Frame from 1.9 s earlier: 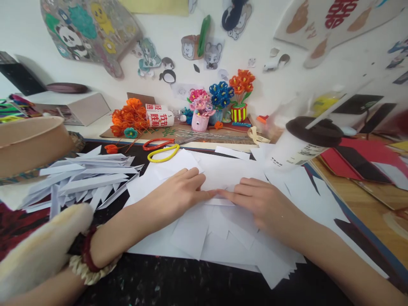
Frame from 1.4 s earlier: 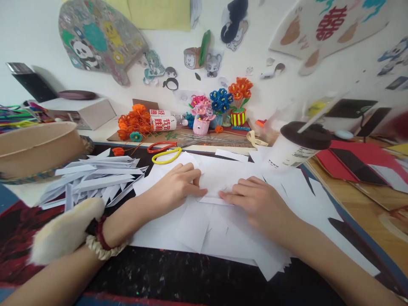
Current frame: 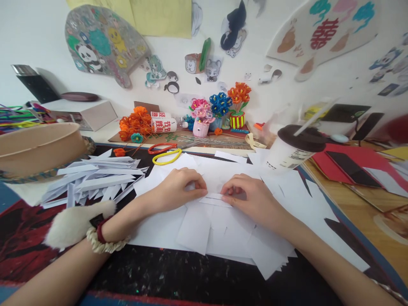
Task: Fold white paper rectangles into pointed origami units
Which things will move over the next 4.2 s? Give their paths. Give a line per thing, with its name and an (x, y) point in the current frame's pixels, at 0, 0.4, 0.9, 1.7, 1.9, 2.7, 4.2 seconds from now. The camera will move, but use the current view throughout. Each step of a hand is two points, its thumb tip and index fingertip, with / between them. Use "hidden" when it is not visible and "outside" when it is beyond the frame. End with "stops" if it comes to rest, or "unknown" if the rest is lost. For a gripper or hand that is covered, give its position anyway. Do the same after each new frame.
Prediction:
white paper rectangle: (214, 198) (214, 197) (214, 198) (216, 202) (216, 200) (204, 185) (203, 184)
left hand: (205, 192)/(205, 194) (202, 194)/(204, 194) (204, 196)/(205, 197) (205, 204)/(205, 206) (206, 202)/(205, 206) (194, 179)/(193, 187) (195, 179)/(194, 188)
right hand: (225, 196)/(223, 198) (225, 197)/(224, 198) (225, 198)/(222, 200) (230, 208)/(225, 209) (225, 205)/(224, 206) (211, 185)/(214, 189) (210, 182)/(209, 191)

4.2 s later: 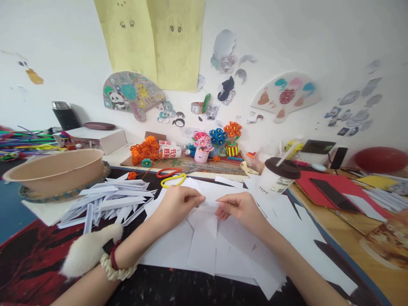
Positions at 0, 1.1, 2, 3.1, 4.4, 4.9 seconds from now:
white paper rectangle: (210, 204) (213, 202) (214, 203) (214, 192) (210, 207) (224, 198)
left hand: (203, 199)/(202, 208) (203, 195)/(202, 201) (205, 199)/(205, 203) (200, 191)/(199, 194) (197, 216)/(195, 213) (219, 187)/(210, 189)
right hand: (216, 202)/(215, 211) (221, 199)/(224, 207) (221, 203)/(222, 208) (225, 193)/(228, 196) (224, 201)/(220, 201) (224, 192)/(216, 185)

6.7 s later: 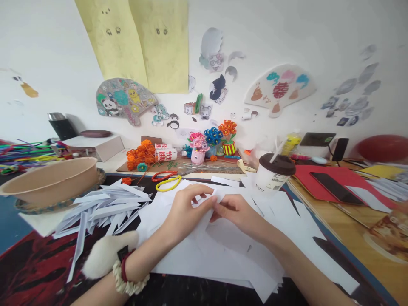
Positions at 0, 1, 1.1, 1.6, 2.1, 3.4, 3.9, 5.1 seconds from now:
white paper rectangle: (209, 214) (211, 216) (211, 216) (212, 216) (213, 224) (216, 214) (221, 205) (221, 208)
left hand: (214, 196)/(216, 195) (216, 196)/(214, 205) (216, 197)/(214, 205) (215, 197)/(214, 206) (211, 193)/(209, 206) (212, 195)/(206, 212) (215, 198)/(207, 215) (214, 195)/(214, 210)
right hand: (211, 203)/(209, 216) (217, 196)/(219, 197) (218, 196)/(219, 197) (217, 197)/(219, 200) (217, 201)/(218, 204) (224, 193)/(226, 194) (231, 186)/(231, 188) (231, 186)/(232, 189)

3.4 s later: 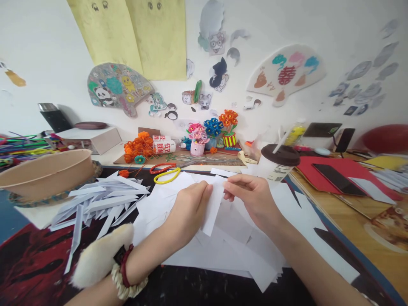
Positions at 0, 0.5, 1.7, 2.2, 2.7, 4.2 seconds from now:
white paper rectangle: (214, 207) (220, 198) (220, 200) (213, 214) (217, 213) (221, 198)
left hand: (210, 187)/(204, 205) (214, 190)/(206, 208) (213, 187)/(212, 203) (208, 184)/(203, 201) (213, 191)/(207, 205) (219, 200)/(224, 210)
right hand: (223, 185)/(225, 186) (230, 178)/(231, 180) (230, 177)/(231, 181) (219, 191)/(221, 196) (221, 187)/(223, 188) (219, 187)/(224, 190)

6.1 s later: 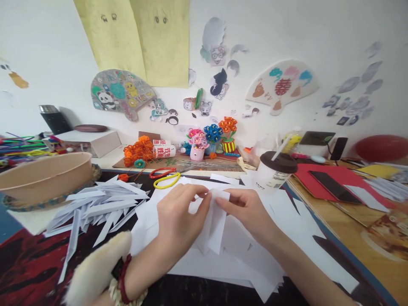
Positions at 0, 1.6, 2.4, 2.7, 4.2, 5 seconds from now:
white paper rectangle: (214, 221) (220, 212) (224, 215) (227, 217) (231, 221) (231, 218)
left hand: (207, 195)/(207, 195) (212, 191)/(212, 197) (213, 194)/(211, 198) (215, 195)/(214, 200) (214, 195)/(209, 209) (213, 196)/(207, 210)
right hand: (216, 199)/(214, 206) (216, 203)/(230, 217) (216, 201)/(241, 211) (217, 202)/(245, 209) (217, 207)/(223, 214) (220, 206)/(223, 206)

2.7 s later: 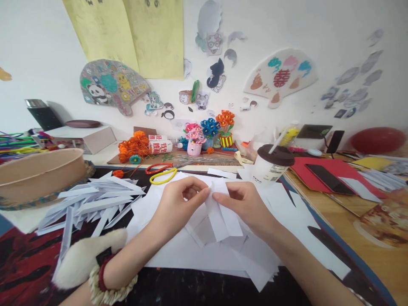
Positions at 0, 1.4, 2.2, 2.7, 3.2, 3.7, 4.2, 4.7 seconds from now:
white paper rectangle: (222, 211) (226, 215) (226, 212) (227, 216) (213, 185) (221, 182) (227, 181) (214, 172)
left hand: (211, 189)/(209, 194) (209, 190)/(204, 204) (208, 190)/(202, 204) (207, 186)/(204, 195) (188, 171)/(188, 178) (202, 181)/(199, 189) (205, 183)/(205, 194) (212, 188)/(206, 194)
right hand: (212, 196)/(240, 203) (212, 202)/(218, 208) (215, 200)/(218, 201) (213, 204)/(237, 207) (217, 197)/(209, 177) (225, 178)/(222, 175) (224, 180)/(223, 177) (213, 191)/(210, 193)

